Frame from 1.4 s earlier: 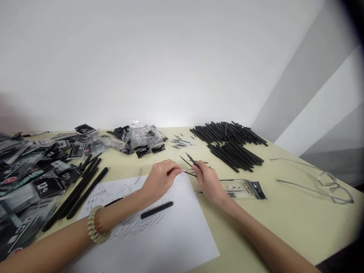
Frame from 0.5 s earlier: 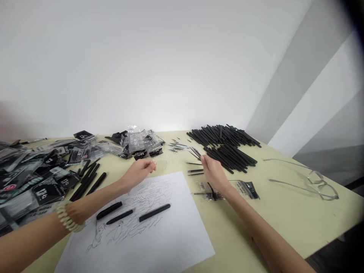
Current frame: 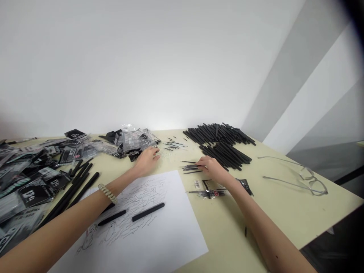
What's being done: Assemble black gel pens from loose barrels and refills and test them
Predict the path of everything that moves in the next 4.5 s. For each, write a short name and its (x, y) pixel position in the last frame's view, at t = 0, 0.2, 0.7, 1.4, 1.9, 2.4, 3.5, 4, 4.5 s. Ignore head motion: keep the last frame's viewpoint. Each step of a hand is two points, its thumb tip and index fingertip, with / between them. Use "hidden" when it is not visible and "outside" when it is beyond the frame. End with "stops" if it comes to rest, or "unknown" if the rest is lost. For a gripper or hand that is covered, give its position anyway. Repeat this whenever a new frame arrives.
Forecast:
black pen barrel: (148, 212) (148, 212) (148, 212) (148, 212) (148, 212) (148, 212) (157, 191) (156, 192) (140, 215)
bunch of thin pen refills: (192, 166) (193, 167) (191, 170) (183, 172) stops
thin pen refill: hidden hidden hidden hidden (193, 159) (116, 216) (106, 199) (109, 200) (116, 221)
left hand: (161, 156)/(160, 152) (157, 164)/(158, 160) (117, 210)/(123, 202) (110, 223)/(119, 219) (110, 223)/(120, 219) (107, 222)/(112, 207) (92, 203)/(97, 202) (93, 205)/(99, 203) (106, 223)/(115, 215)
right hand: (199, 167)/(194, 168) (201, 167)/(196, 168) (200, 168)/(197, 169) (201, 169)/(199, 170) (197, 165)/(197, 164) (140, 213)/(128, 214) (154, 193)/(154, 193) (153, 195)/(154, 194) (138, 217)/(137, 216)

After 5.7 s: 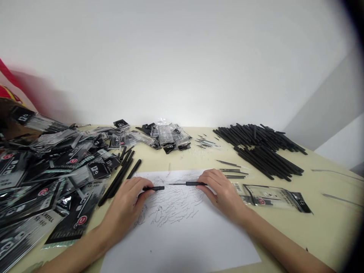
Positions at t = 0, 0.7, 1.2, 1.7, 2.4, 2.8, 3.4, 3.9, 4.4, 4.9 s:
black pen barrel: (198, 184) (197, 186) (196, 187) (194, 191) (187, 202) (187, 203) (187, 202) (186, 203) (187, 203) (186, 206)
black pen tip section: (154, 188) (156, 189) (156, 190) (159, 194) (166, 202) stops
thin pen refill: (178, 184) (177, 187) (176, 188) (175, 193) hidden hidden hidden hidden hidden hidden
left hand: (152, 191)/(153, 189) (152, 192)/(153, 190) (152, 193)/(154, 191) (155, 196)/(157, 195) (161, 202)/(162, 204) (160, 204)/(162, 205) (160, 203)/(161, 204) (160, 203)/(161, 204) (160, 205)/(162, 204) (160, 206)/(162, 206)
right hand: (200, 186)/(197, 185) (199, 189)/(197, 188) (199, 190)/(196, 188) (197, 195)/(193, 193) (192, 206)/(185, 203) (192, 207)/(185, 203) (192, 208)/(185, 204) (192, 206)/(185, 204) (193, 206)/(186, 204) (192, 211)/(185, 206)

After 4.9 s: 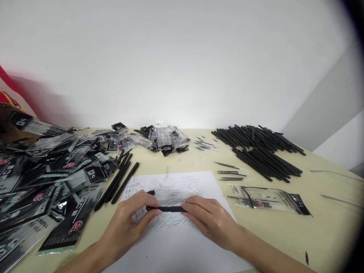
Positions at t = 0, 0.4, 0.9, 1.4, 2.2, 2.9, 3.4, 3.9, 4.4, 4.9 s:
left hand: (156, 210)/(158, 210) (157, 210)/(159, 211) (157, 211)/(162, 207) (157, 210)/(165, 206) (157, 211)/(165, 208) (157, 208)/(164, 206) (157, 210)/(165, 206) (157, 210)/(165, 207) (158, 210)/(165, 208) (159, 214)/(168, 211)
right hand: (188, 215)/(181, 209) (186, 217)/(180, 212) (184, 208)/(179, 216) (182, 212)/(184, 212) (183, 209)/(182, 215) (185, 208)/(186, 209) (186, 207)/(186, 212) (184, 210)/(184, 214) (184, 211)/(183, 216) (183, 216)/(183, 214)

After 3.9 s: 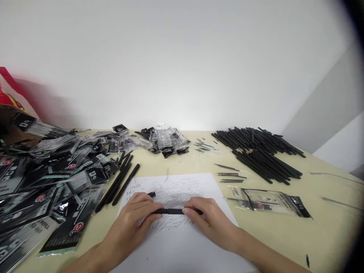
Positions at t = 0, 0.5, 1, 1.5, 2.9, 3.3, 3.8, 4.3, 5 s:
black pen barrel: (185, 212) (185, 212) (181, 213) (181, 215) (176, 221) (178, 217) (178, 223) (184, 215) (215, 189)
black pen tip section: (163, 211) (162, 212) (165, 213) (165, 214) (162, 217) (165, 213) (165, 220) (165, 213) (193, 204)
left hand: (158, 211)/(165, 208) (159, 212)/(166, 209) (160, 216)/(168, 212) (154, 213)/(165, 212) (150, 215)/(165, 216) (158, 213)/(168, 209) (150, 219)/(166, 216) (155, 215)/(164, 210) (151, 202)/(155, 193)
right hand: (185, 212)/(185, 216) (185, 213)/(184, 218) (184, 217)/(184, 216) (184, 218)/(184, 226) (181, 223)/(184, 239) (188, 222)/(181, 221) (185, 229)/(181, 236) (184, 214)/(178, 218) (194, 195)/(195, 197)

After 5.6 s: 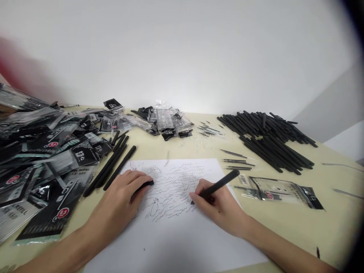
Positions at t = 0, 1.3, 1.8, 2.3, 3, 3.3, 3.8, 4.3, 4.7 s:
black pen barrel: (223, 181) (221, 175) (239, 171) (223, 198) (199, 206) (182, 218) (180, 219) (180, 220) (179, 204)
black pen tip section: (199, 197) (206, 192) (207, 181) (183, 195) hidden hidden hidden hidden hidden
black pen cap: (144, 186) (145, 185) (146, 186) (152, 195) (159, 206) (150, 214) (150, 217) (152, 217) (145, 201)
left hand: (148, 187)/(153, 181) (148, 188)/(154, 181) (148, 188)/(155, 181) (152, 198)/(163, 186) (157, 211)/(171, 201) (161, 211)/(169, 213) (161, 216)/(168, 210) (165, 213)/(172, 210) (159, 198)/(163, 187)
right hand: (193, 195)/(200, 204) (201, 188)/(210, 199) (202, 178)/(207, 184) (203, 193)/(187, 192) (199, 200)/(190, 207) (187, 218)/(192, 236) (185, 226)/(194, 238) (186, 228)/(191, 235) (189, 212)/(184, 209)

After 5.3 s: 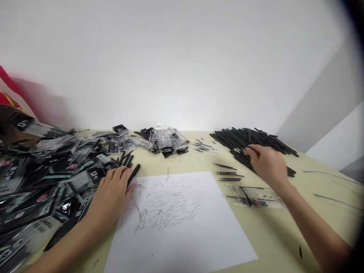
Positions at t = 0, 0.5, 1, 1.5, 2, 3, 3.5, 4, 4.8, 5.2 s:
black pen barrel: (246, 151) (259, 158) hidden hidden hidden hidden hidden hidden hidden hidden
black gel pen: (129, 180) (125, 182) (133, 175) (174, 223) (179, 206) (178, 217) (179, 223) (178, 221) (209, 183) (189, 190)
black pen cap: (136, 170) (135, 170) (145, 167) (175, 193) (164, 207) (169, 224) (170, 230) (169, 228) (157, 209) (145, 194)
left hand: (135, 183)/(131, 171) (129, 182)/(125, 183) (135, 178)/(132, 180) (173, 215)/(174, 229) (166, 213)/(168, 202) (171, 209)/(171, 236) (172, 215)/(170, 240) (172, 218)/(168, 245) (157, 200)/(154, 222) (144, 195)/(147, 193)
right hand: (248, 149)/(246, 150) (262, 159)/(265, 168) (222, 165)/(220, 165) (173, 205)/(167, 210) (184, 210)/(176, 206) (185, 215)/(180, 211) (188, 220)/(182, 214) (185, 217)/(180, 213) (217, 178)/(212, 177) (193, 196)/(188, 183)

